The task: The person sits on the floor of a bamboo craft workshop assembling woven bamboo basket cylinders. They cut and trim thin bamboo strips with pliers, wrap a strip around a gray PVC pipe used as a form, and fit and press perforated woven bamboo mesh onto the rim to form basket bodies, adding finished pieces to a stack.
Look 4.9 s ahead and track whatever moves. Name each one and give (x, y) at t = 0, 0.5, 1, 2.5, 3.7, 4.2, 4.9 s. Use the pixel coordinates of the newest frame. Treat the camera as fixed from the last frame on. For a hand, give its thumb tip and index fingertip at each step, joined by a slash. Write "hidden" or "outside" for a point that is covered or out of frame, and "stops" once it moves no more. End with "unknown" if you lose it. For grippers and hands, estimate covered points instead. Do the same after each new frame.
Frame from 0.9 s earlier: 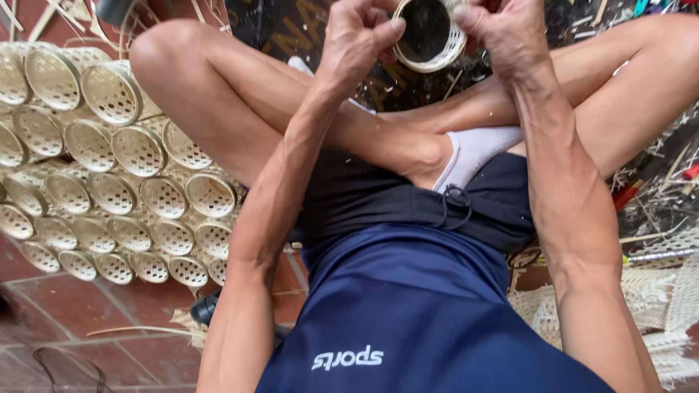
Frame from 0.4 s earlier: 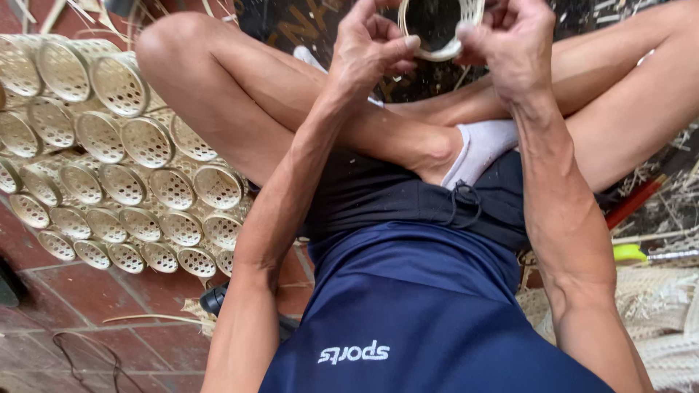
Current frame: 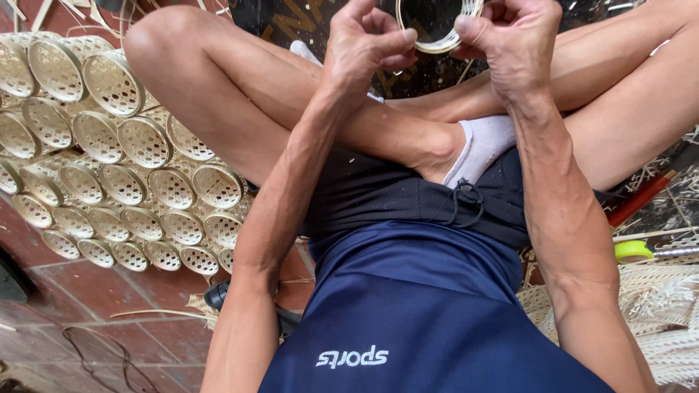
woven bamboo mesh cylinder: (439, 15) (436, 12) (432, 13) outside outside stops
gray PVC pipe: (110, 3) (110, 3) (110, 3) (110, 3) outside outside (466, 125)
thin bamboo strip: hidden hidden hidden hidden hidden outside (619, 150)
left hand: (412, 29)/(402, 4) (400, 2)/outside outside outside outside outside (457, 119)/(483, 114)
right hand: (459, 18)/(469, 10) outside outside outside outside outside (509, 130)/(514, 133)

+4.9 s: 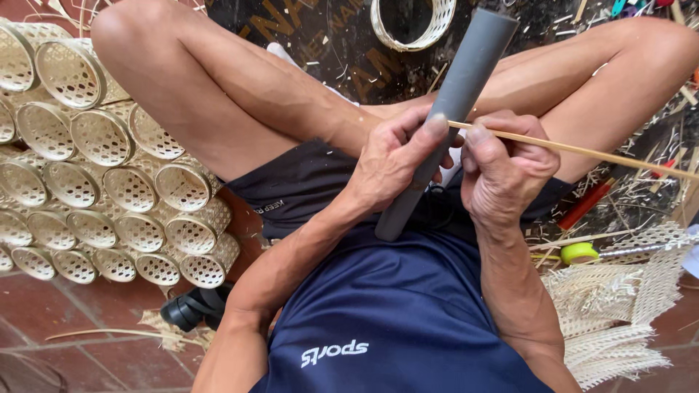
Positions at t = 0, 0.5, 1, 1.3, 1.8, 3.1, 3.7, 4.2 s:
gray PVC pipe: (446, 122) (421, 128) (420, 130) (418, 132) (404, 131) (413, 73) (448, 183) (446, 131)
thin bamboo strip: (573, 150) (541, 167) (473, 259) (514, 218) (506, 211) (455, 193) (427, 217) (417, 139)
left hand: (435, 118)/(457, 117) (402, 110)/(429, 134) (383, 139)/(420, 162) (392, 138)/(425, 152) (383, 135)/(415, 152) (425, 97)/(397, 11) (392, 200)/(449, 215) (432, 171)/(440, 101)
right hand: (480, 131)/(484, 134) (575, 172)/(570, 173) (494, 295)/(511, 275) (592, 272)/(552, 225) (551, 260)/(544, 242) (442, 213)/(473, 203) (503, 163)/(471, 94) (450, 143)/(438, 124)

